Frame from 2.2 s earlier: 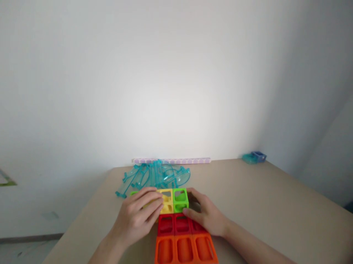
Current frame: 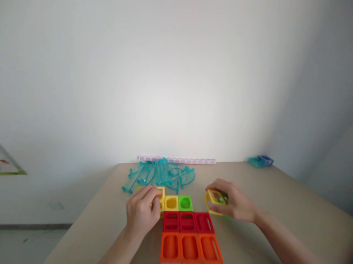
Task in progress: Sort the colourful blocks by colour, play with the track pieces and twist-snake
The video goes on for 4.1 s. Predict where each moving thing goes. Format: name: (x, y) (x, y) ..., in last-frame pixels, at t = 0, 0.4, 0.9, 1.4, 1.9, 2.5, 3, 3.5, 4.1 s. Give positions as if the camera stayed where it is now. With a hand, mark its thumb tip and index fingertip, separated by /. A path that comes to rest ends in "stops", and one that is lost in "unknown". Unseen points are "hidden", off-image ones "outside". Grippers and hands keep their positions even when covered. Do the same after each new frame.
yellow and green block pair: (218, 200) (221, 220) (222, 222) (220, 219) (221, 221) (234, 214) (234, 214) (221, 220) (201, 196)
stack of green and yellow blocks: (158, 199) (158, 199) (159, 199) (158, 199) (154, 201) (149, 201) stops
slab of red, orange and blue blocks: (190, 243) (190, 243) (190, 243) (190, 243) (190, 243) (190, 243) (187, 228) (190, 244) (191, 244)
left hand: (154, 193)/(161, 196) (154, 193)/(161, 196) (154, 193)/(161, 196) (153, 193)/(160, 196) (145, 188)/(152, 184) (170, 218)/(181, 208) (181, 225)/(195, 222) (184, 237)/(200, 238) (185, 238)/(201, 240)
right hand: (210, 205)/(206, 192) (222, 239)/(208, 218) (219, 233)/(210, 223) (215, 230)/(210, 220) (212, 219)/(207, 216) (198, 238)/(191, 236) outside (221, 230)/(219, 222) (203, 195)/(198, 184)

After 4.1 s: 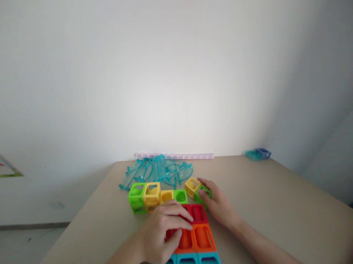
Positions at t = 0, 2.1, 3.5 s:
yellow and green block pair: (198, 191) (176, 196) (177, 197)
yellow and green block pair: (174, 197) (183, 223) (178, 234)
stack of green and yellow blocks: (145, 198) (177, 246) hidden
slab of red, orange and blue blocks: (188, 238) (214, 226) (216, 218)
red cube block: (199, 213) (197, 197) (191, 199)
right hand: (201, 189)/(196, 179) (205, 192)/(197, 193) (179, 244)/(176, 226)

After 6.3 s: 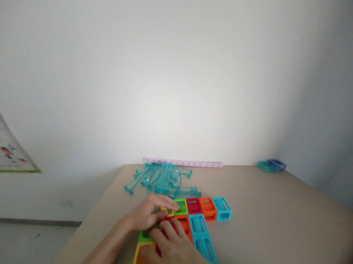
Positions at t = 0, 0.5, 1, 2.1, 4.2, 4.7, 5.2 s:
yellow and green block pair: (145, 243) (145, 245) (145, 246) (145, 231) (221, 223) stops
stack of green and yellow blocks: hidden hidden outside hidden hidden hidden (178, 250)
slab of red, orange and blue blocks: (191, 230) (191, 230) (191, 231) (191, 230) (190, 231) (195, 232) (198, 229)
left hand: (171, 213)/(180, 210) (169, 219)/(182, 213) (171, 220)/(181, 212) (157, 189)/(175, 205) (170, 227)/(191, 229) (176, 236)/(189, 230) (173, 231)/(191, 229)
right hand: (143, 251)/(146, 247) outside/(150, 255) (143, 261)/(151, 258) outside/(148, 256) unknown

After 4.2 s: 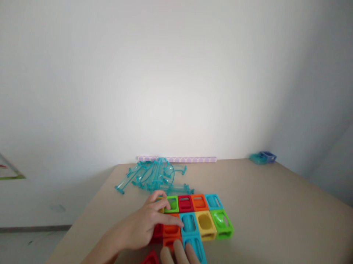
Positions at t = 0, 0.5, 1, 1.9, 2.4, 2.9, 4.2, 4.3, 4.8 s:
stack of green and yellow blocks: hidden hidden (172, 250) (169, 254) (154, 251) (155, 252) (168, 258) (169, 258) (162, 254)
slab of red, orange and blue blocks: (182, 231) (187, 232) (189, 229) (193, 220) (193, 220) (193, 220) (191, 226) stops
left hand: (163, 226)/(185, 227) (169, 235)/(183, 228) (166, 230)/(184, 227) (169, 219)/(178, 214) (163, 206)/(175, 206) (161, 207)/(173, 206) (164, 213)/(176, 215) (164, 211)/(175, 212) (145, 186)/(150, 186)

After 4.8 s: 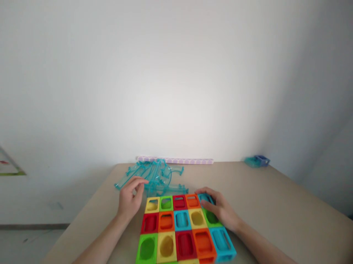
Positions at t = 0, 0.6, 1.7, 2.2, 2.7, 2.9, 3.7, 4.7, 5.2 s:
yellow and green block pair: (159, 204) (154, 205) (140, 204) stops
yellow and green block pair: (204, 218) (200, 222) (181, 219) stops
stack of green and yellow blocks: (157, 248) (148, 248) (133, 250) stops
slab of red, orange and blue blocks: (183, 222) (176, 225) (166, 223) (166, 223) (166, 224) (164, 223) (158, 225) stops
red cube block: (179, 202) (175, 204) (166, 204) (166, 204) (166, 204) (166, 204) (161, 205) stops
left hand: (143, 184)/(149, 185) (132, 179)/(133, 175) (131, 177)/(130, 172) (136, 179)/(141, 178) (162, 208)/(170, 205) (158, 198)/(165, 197) (146, 194)/(157, 195) (151, 198)/(160, 201) (155, 198)/(162, 202)
right hand: (199, 201)/(195, 196) (197, 202)/(192, 198) (190, 191)/(188, 192) (190, 192)/(188, 193) (188, 197)/(188, 201) (190, 197)/(186, 196) (165, 202)/(161, 204) (170, 200)/(167, 203) (168, 198)/(167, 202)

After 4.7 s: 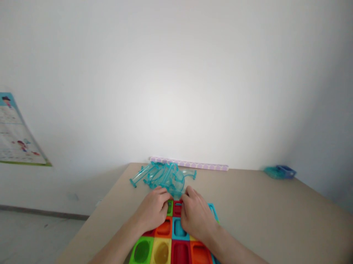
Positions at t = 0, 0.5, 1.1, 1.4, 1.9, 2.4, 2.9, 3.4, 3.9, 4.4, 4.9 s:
red cube block: (178, 208) (177, 208) (177, 198) (174, 199) (154, 178) (159, 184) (159, 183) stops
left hand: (165, 200)/(174, 204) (170, 200)/(176, 206) (169, 204)/(174, 205) (175, 214)/(178, 196) (154, 176)/(161, 182) (161, 183)/(165, 186) (160, 182)/(165, 187) (159, 180)/(165, 183) stops
right hand: (185, 205)/(181, 207) (183, 202)/(181, 207) (185, 192)/(183, 199) (183, 193)/(182, 199) (172, 220)/(167, 222) (150, 255)/(128, 237) (152, 230)/(143, 233) (150, 252)/(140, 236) (145, 261)/(128, 244) outside/(125, 248) (148, 245)/(134, 235)

